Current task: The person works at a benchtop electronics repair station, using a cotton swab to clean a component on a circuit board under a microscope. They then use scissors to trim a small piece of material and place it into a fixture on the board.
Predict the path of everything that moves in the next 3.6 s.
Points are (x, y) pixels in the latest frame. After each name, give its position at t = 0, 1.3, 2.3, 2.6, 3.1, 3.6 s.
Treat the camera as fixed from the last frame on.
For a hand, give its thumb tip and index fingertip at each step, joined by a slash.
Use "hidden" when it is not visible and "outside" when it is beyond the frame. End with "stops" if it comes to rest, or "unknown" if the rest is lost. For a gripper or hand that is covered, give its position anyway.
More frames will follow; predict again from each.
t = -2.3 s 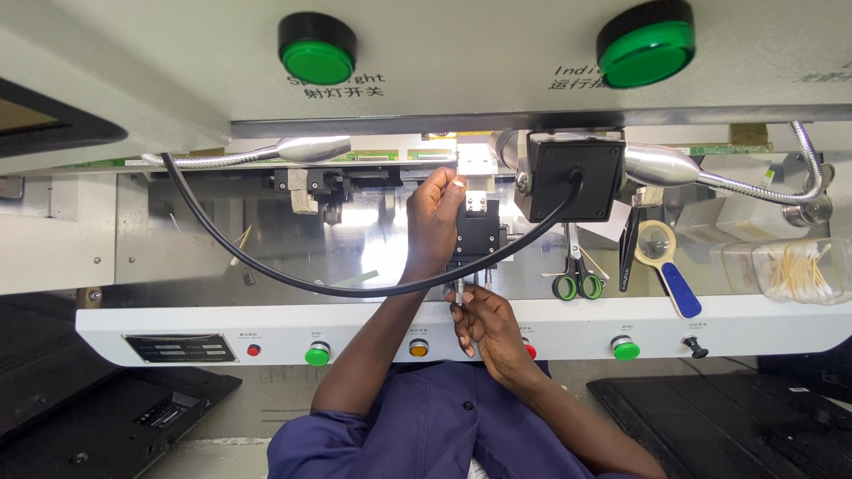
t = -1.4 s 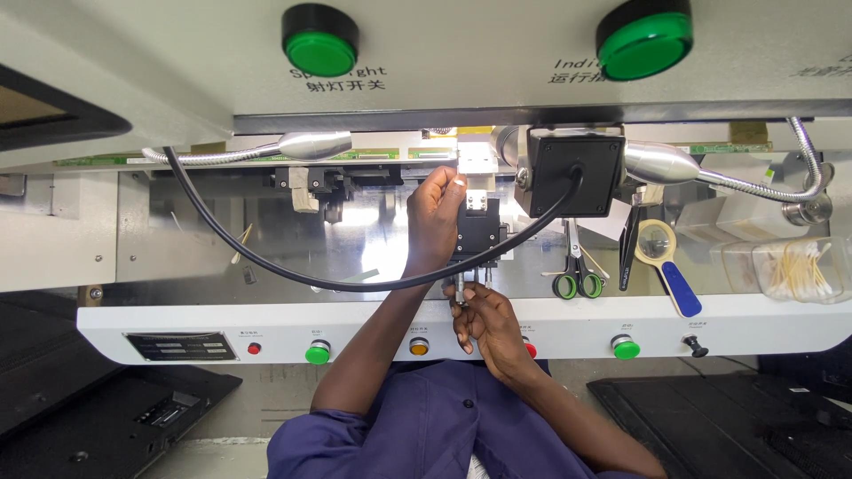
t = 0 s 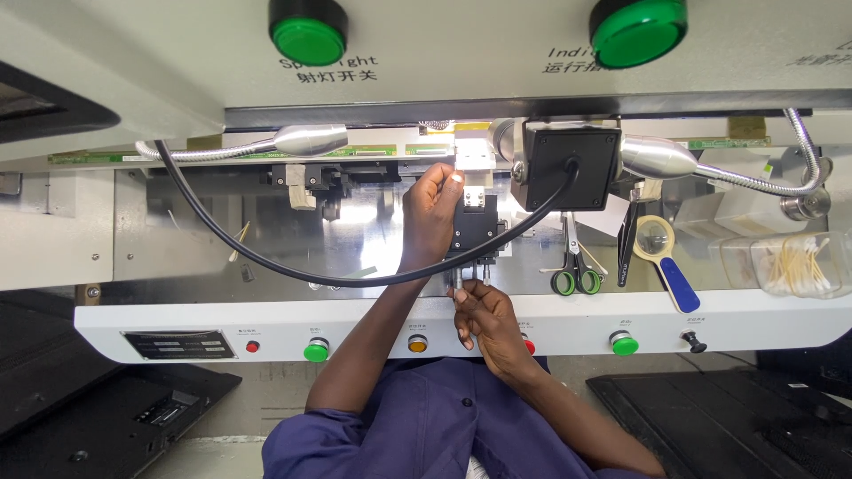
left hand: (456, 175)/(465, 194) (419, 253)/(425, 242) (446, 278)/(453, 289) stops
right hand: (459, 291)/(445, 290) (460, 292)/(445, 292) (490, 280)/(473, 296) stops

